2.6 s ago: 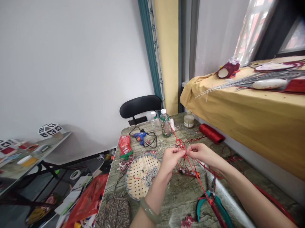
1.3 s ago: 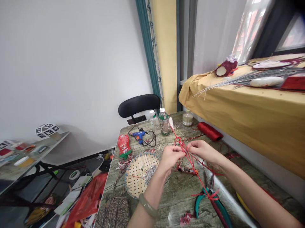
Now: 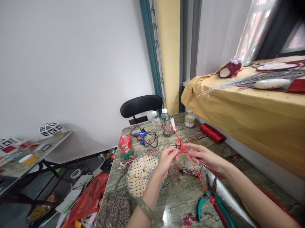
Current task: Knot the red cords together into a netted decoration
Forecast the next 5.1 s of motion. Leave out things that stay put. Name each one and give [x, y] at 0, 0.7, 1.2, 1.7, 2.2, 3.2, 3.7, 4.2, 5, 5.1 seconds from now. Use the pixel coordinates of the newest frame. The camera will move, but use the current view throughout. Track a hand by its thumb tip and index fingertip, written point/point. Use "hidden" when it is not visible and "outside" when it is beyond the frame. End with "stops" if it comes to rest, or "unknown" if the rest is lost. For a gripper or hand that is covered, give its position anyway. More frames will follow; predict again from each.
left hand: [179, 149]/[179, 153] [180, 151]/[180, 156] [172, 153]/[169, 158] [170, 154]/[170, 157] [180, 146]/[179, 147] [178, 151]/[180, 149] [187, 145]/[187, 146] [182, 145]/[183, 144] [182, 147]/[183, 148] [182, 148]/[184, 149]
right hand: [188, 152]/[183, 149] [187, 151]/[186, 155] [199, 146]/[200, 152] [197, 146]/[195, 150] [190, 147]/[188, 148] [188, 150]/[186, 152] [192, 148]/[191, 149] [187, 148]/[186, 153] [187, 146]/[189, 155] [186, 148]/[188, 155]

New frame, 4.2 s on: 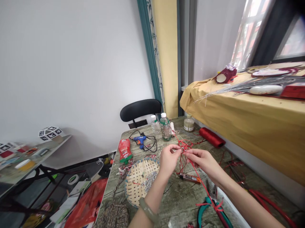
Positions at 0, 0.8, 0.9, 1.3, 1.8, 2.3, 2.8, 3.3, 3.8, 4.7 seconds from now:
left hand: [181, 150]/[182, 149] [181, 152]/[182, 153] [181, 153]/[182, 154] [181, 158]/[183, 157] [181, 153]/[181, 154] [178, 154]/[178, 153] [181, 153]/[183, 151] [181, 154]/[180, 153] [182, 153]/[182, 155] [182, 153]/[184, 153]

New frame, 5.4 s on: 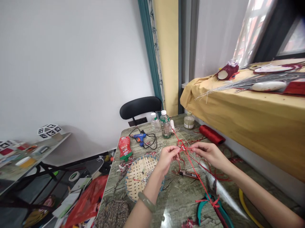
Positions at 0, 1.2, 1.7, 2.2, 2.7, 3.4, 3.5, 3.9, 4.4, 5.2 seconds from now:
right hand: [193, 150]/[189, 151] [183, 148]/[179, 150] [183, 149]/[184, 151] [189, 149]/[191, 154] [191, 148]/[191, 150] [183, 153]/[182, 154] [185, 152]/[185, 154] [184, 154]/[181, 150] [188, 150]/[188, 154] [186, 151]/[180, 148]

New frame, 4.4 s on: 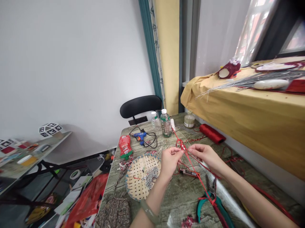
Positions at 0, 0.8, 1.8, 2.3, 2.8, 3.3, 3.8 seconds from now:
left hand: [184, 150]/[183, 152] [183, 150]/[181, 148] [178, 149]/[175, 151] [173, 149]/[176, 150] [183, 146]/[183, 147] [186, 146]/[185, 147] [185, 147]/[185, 147]
right hand: [189, 149]/[189, 153] [186, 149]/[180, 146] [190, 147]/[192, 151] [193, 142]/[189, 143] [185, 145]/[185, 150] stops

